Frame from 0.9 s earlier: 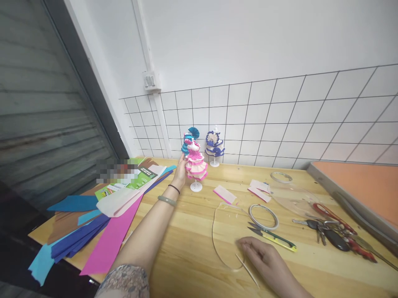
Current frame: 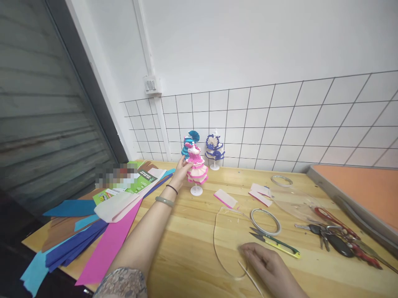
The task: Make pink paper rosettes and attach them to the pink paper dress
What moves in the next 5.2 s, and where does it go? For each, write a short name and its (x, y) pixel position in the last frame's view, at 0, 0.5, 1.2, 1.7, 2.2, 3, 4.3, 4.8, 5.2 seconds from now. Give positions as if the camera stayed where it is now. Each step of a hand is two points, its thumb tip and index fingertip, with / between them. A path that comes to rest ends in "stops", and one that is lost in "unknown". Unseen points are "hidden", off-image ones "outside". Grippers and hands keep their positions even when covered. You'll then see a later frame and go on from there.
roll of white double-sided tape: (266, 221) (266, 221) (266, 221) (266, 221) (266, 221) (257, 211) (268, 202) (266, 203) (263, 204)
long strip of white tape: (217, 251) (217, 251) (217, 251) (217, 251) (217, 251) (217, 251) (207, 233) (206, 229) (207, 228)
left hand: (194, 163)/(188, 154) (177, 177)/(178, 185) (198, 198)/(194, 206) (201, 207)/(201, 208) (199, 202)/(197, 211) (200, 199)/(203, 206) (212, 230)/(216, 230) (213, 227)/(211, 232) (212, 225)/(214, 228)
right hand: (245, 252)/(239, 255) (244, 254)/(257, 267) (246, 251)/(253, 269) (244, 254)/(253, 266) (258, 244)/(253, 242) (256, 228)/(253, 226) (262, 213)/(262, 213) (258, 215)/(259, 213) (256, 217)/(256, 216)

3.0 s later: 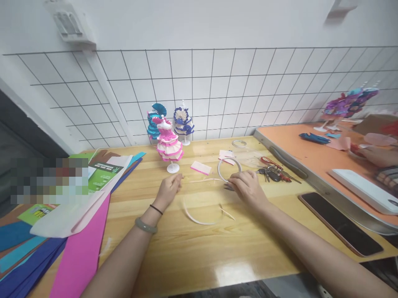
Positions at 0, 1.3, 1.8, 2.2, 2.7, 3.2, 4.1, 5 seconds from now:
roll of white double-sided tape: (229, 171) (235, 161) (234, 162) (233, 164) (233, 168) stops
yellow and green thread snips: (236, 188) (236, 188) (236, 188) (236, 188) (236, 188) (236, 188) (216, 204) (211, 203)
long strip of white tape: (188, 214) (192, 201) (190, 198) (191, 197) (183, 192) (176, 189) (183, 194) (179, 188)
left hand: (181, 175)/(184, 181) (198, 197)/(200, 196) (198, 195)/(196, 199) (197, 194)/(198, 196) (191, 185)/(192, 183) (182, 183)/(181, 182) (185, 197)/(181, 198) (179, 189)/(177, 191)
right hand: (231, 184)/(229, 182) (233, 171)/(232, 171) (231, 174)/(230, 172) (229, 175)/(228, 174) (230, 176)/(229, 176) (235, 177)/(232, 176) (213, 200)/(210, 206) (209, 201)/(207, 206)

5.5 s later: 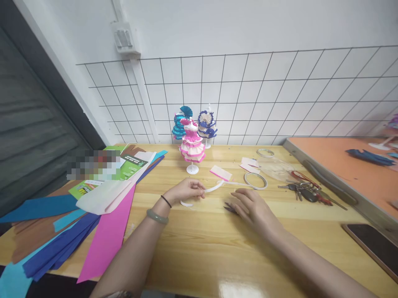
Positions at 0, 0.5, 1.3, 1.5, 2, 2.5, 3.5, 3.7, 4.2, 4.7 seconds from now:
long strip of white tape: (205, 191) (212, 195) (212, 194) (213, 189) (210, 186) (213, 189) (213, 191) (211, 190) (212, 187) (214, 192)
left hand: (206, 193)/(207, 192) (207, 196)/(209, 196) (215, 190)/(216, 193) (213, 189)/(212, 190) (209, 185)/(210, 189) (213, 191)/(216, 191) (212, 191)/(212, 191) (212, 191)/(212, 192) (209, 187)/(208, 190) (215, 194)/(217, 195)
right hand: (234, 204)/(230, 196) (233, 202)/(231, 210) (215, 190)/(218, 188) (215, 189)/(214, 190) (214, 189)/(212, 183) (215, 191)/(213, 195) (215, 191)/(220, 196) (214, 191)/(221, 196) (218, 190)/(216, 194) (215, 193)/(215, 195)

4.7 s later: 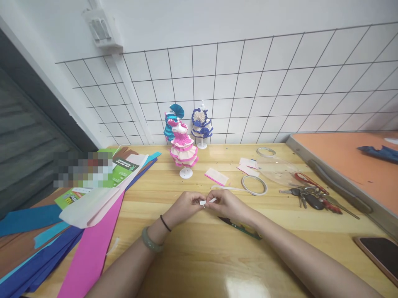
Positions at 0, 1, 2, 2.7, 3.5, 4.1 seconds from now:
yellow and green thread snips: (241, 227) (241, 227) (241, 227) (234, 224) stops
long strip of white tape: (206, 202) (205, 195) (181, 178) (161, 168) hidden hidden
left hand: (207, 205)/(210, 205) (205, 196)/(206, 195) (186, 179)/(184, 178) (168, 168)/(164, 163) (188, 137)/(165, 121) (187, 141)/(166, 124)
right hand: (207, 204)/(208, 206) (207, 195)/(206, 197) (234, 157)/(231, 154) (235, 228)/(231, 226) (234, 227)/(229, 218) (235, 227)/(230, 219)

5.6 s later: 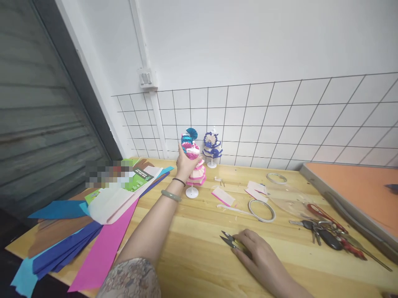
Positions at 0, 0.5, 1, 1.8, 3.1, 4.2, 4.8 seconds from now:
roll of white double-sided tape: (261, 210) (261, 210) (261, 210) (256, 211) (262, 211) (262, 217) (263, 218)
right hand: (237, 249)/(232, 241) (236, 249)/(232, 241) (234, 249)/(232, 238) (241, 210)/(241, 211) (252, 212)/(254, 215) (237, 215)/(235, 216) (238, 222)/(235, 223)

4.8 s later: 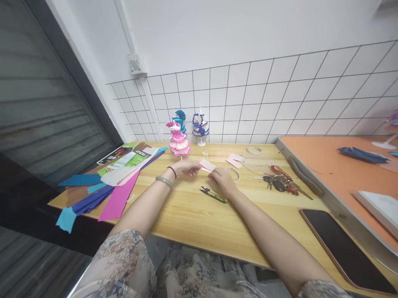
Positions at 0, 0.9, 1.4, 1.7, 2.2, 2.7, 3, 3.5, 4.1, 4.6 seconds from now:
roll of white double-sided tape: (231, 175) (225, 172) (225, 173) (224, 173) stops
short strip of white tape: (207, 170) (207, 173) (200, 176) (196, 174) (194, 172) (173, 139) hidden hidden hidden hidden
left hand: (203, 168)/(199, 172) (192, 168)/(193, 171) (189, 175)/(192, 176) (187, 172)/(189, 173) (186, 170)/(187, 170) (170, 140)/(170, 135) (173, 143)/(175, 141) (172, 136)/(164, 128) (178, 135)/(161, 124) (179, 135)/(164, 122)
right hand: (211, 176)/(209, 178) (218, 176)/(219, 173) (219, 175)/(221, 171) (217, 176)/(220, 173) (217, 177)/(220, 173) (215, 178)/(219, 175) (215, 178)/(218, 177) (215, 178)/(217, 178) (215, 178)/(217, 178) (216, 175)/(216, 174)

